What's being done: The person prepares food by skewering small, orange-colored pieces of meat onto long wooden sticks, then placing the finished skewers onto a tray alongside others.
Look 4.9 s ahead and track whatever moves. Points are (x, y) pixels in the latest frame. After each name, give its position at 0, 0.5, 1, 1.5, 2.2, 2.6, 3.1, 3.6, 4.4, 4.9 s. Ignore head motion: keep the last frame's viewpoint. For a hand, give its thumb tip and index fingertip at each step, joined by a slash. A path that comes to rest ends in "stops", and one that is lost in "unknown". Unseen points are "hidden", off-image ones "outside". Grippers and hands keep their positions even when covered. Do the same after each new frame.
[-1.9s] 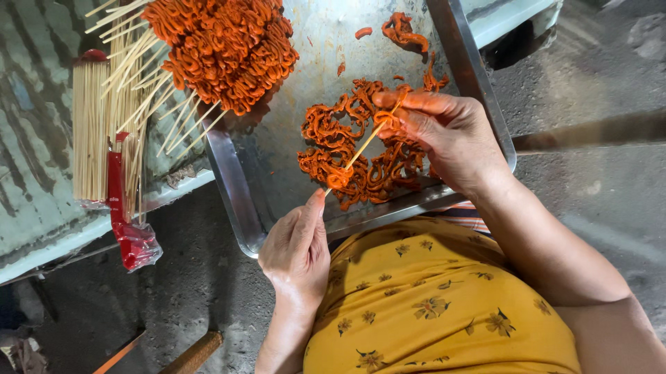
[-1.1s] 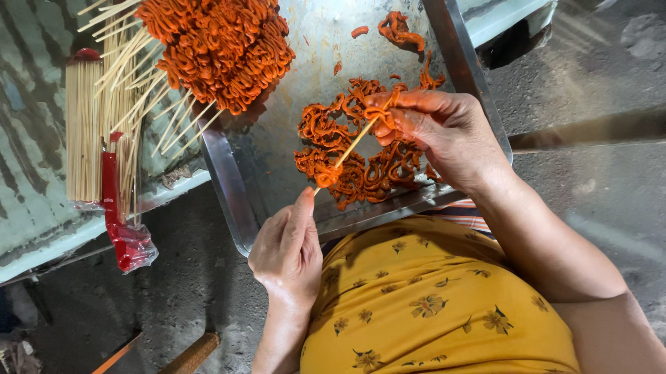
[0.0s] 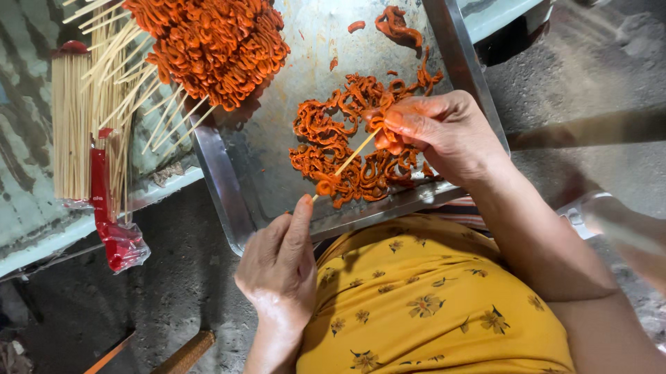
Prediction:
left hand: (301, 225)/(306, 200) (303, 211)/(298, 199) (300, 213)/(294, 199) (306, 212)/(303, 199) (306, 210)/(302, 197) (305, 211)/(304, 198) (304, 217)/(304, 199) (309, 207)/(302, 196) (318, 212)/(313, 197) (317, 211)/(309, 198)
right hand: (399, 120)/(388, 119) (420, 88)/(418, 82) (409, 107)/(405, 98) (413, 112)/(403, 97) (400, 121)/(396, 98) (409, 106)/(401, 91) (400, 118)/(397, 100) (410, 107)/(394, 77) (410, 105)/(404, 88) (411, 103)/(401, 90)

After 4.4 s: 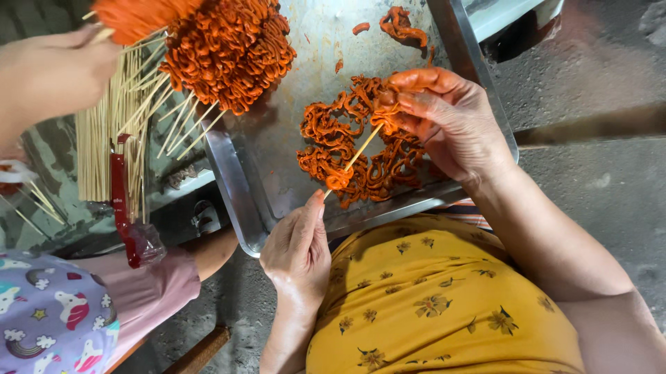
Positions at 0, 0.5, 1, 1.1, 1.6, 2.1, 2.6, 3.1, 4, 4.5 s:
wooden skewer with orange meat: (358, 153) (356, 150) (352, 149) (352, 150) (358, 150) (361, 138) (367, 133) (254, 133) (264, 136) (263, 132)
orange meat strand: (386, 114) (384, 113) (380, 114) (380, 114) (382, 121) (356, 160) (347, 152) (259, 143) (267, 145) (266, 144)
left hand: (321, 207)/(316, 193) (320, 207)/(311, 194) (311, 206)/(308, 192) (309, 209)/(306, 195) (316, 211)/(313, 194) (323, 197)/(317, 184) (325, 195)/(319, 182) (263, 190)/(256, 181) stops
right hand: (414, 99)/(408, 82) (415, 97)/(404, 83) (413, 106)/(407, 88) (410, 112)/(405, 92) (405, 111)/(404, 100) (362, 156)/(358, 138) (345, 168)/(334, 142) (368, 168)/(354, 157) (348, 134)/(321, 115) (417, 125)/(409, 108)

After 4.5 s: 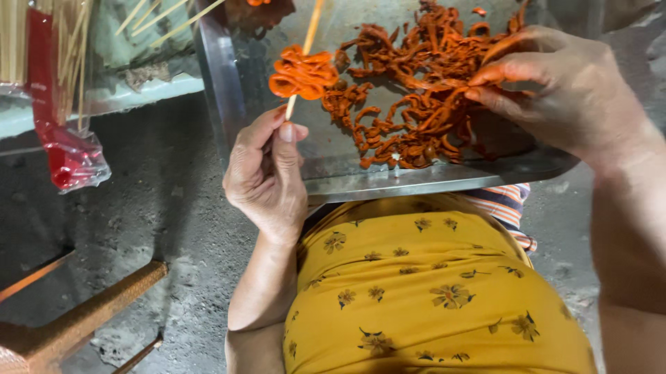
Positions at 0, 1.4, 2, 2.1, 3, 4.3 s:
wooden skewer with orange meat: (307, 50) (317, 50) (315, 42) (314, 39) (431, 101) (415, 99)
orange meat strand: (305, 68) (312, 75) (308, 78) (305, 77) (398, 128) (388, 123)
orange meat strand: hidden (429, 96) (494, 66) (505, 61) (491, 71) (478, 71)
left hand: (289, 128)/(281, 112) (295, 132)/(288, 118) (291, 134)/(286, 118) (291, 134)/(286, 118) (351, 171)/(360, 149) (346, 166)/(351, 145)
right hand: (482, 94)/(484, 72) (429, 102)/(438, 96) (531, 68)/(536, 47) (544, 64)/(556, 43) (521, 37)/(498, 23) (511, 45)/(493, 32)

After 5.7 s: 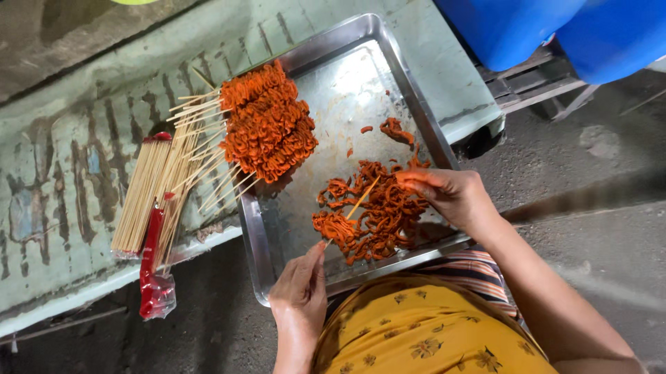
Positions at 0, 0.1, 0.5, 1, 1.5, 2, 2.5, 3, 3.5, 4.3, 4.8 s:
wooden skewer with orange meat: (354, 209) (354, 208) (362, 217) (370, 214) (370, 215) (368, 217) (369, 218) (366, 220) (359, 218) stops
orange meat strand: (342, 226) (342, 226) (348, 234) (357, 230) (355, 233) (353, 235) (353, 236) (350, 237) stops
orange meat strand: (404, 181) (402, 178) (406, 187) (401, 185) (401, 187) (402, 187) (405, 191) (402, 194) stops
left hand: (321, 260)/(319, 245) (323, 259)/(320, 243) (326, 265)/(326, 248) (334, 261)/(332, 246) (332, 264)/(331, 247) (327, 272)/(328, 252) (327, 270)/(329, 252) (325, 270)/(325, 254) stops
right hand: (412, 186)/(404, 172) (412, 188)/(402, 172) (404, 193)/(405, 181) (416, 176)/(404, 165) (409, 173)/(399, 167) (410, 174)/(402, 168) (407, 176)/(400, 168) (403, 180)/(394, 172) (401, 173)/(392, 170) (397, 192)/(391, 176) (405, 182)/(397, 179)

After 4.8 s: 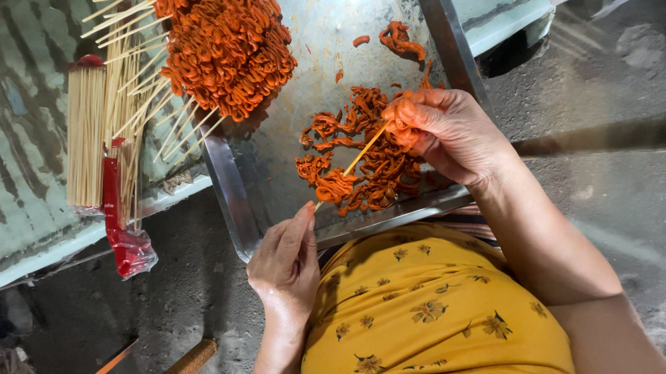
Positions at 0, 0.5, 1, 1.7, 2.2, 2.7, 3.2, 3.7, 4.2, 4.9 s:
orange meat strand: (402, 123) (400, 133) (384, 122) (391, 127) (384, 119) (379, 134) (388, 122) (396, 123) (392, 125) (386, 128)
right hand: (411, 108)/(401, 104) (405, 120)/(395, 116) (399, 117)/(387, 99) (405, 112)/(395, 99) (397, 120)/(393, 102) (374, 161)/(373, 103) (429, 116)/(428, 106) (419, 111)/(411, 101) (415, 117)/(412, 104) (413, 127)/(396, 109)

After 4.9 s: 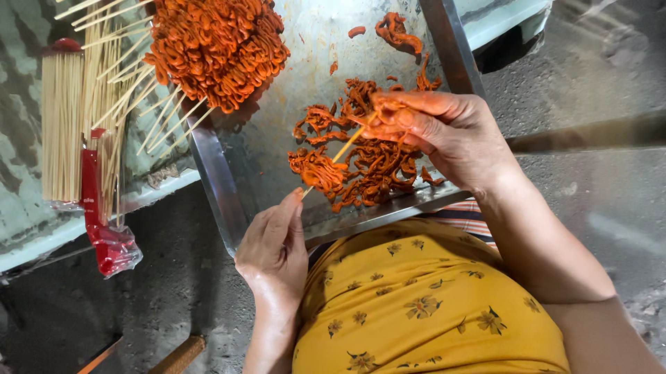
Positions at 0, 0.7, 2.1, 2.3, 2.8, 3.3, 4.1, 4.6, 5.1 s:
wooden skewer with orange meat: (341, 153) (351, 155) (358, 156) (351, 150) (349, 152) (351, 159) (350, 157) stops
orange meat strand: (326, 171) (336, 173) (340, 177) (334, 173) (334, 175) (336, 176) (333, 178) stops
orange meat strand: (382, 119) (390, 121) (384, 125) (380, 122) (376, 121) (385, 130) (379, 126) (376, 124) (371, 130)
left hand: (299, 207)/(294, 194) (307, 207)/(305, 192) (314, 209)/(310, 198) (308, 208)/(306, 196) (305, 212)/(305, 194) (307, 213)/(307, 197) (307, 211)/(302, 198) stops
right hand: (410, 118)/(392, 100) (405, 110)/(401, 100) (404, 96)/(400, 84) (405, 106)/(400, 92) (397, 115)/(398, 101) (401, 124)/(398, 115) (410, 100)/(394, 92) (408, 114)/(403, 98) (389, 132)/(386, 117)

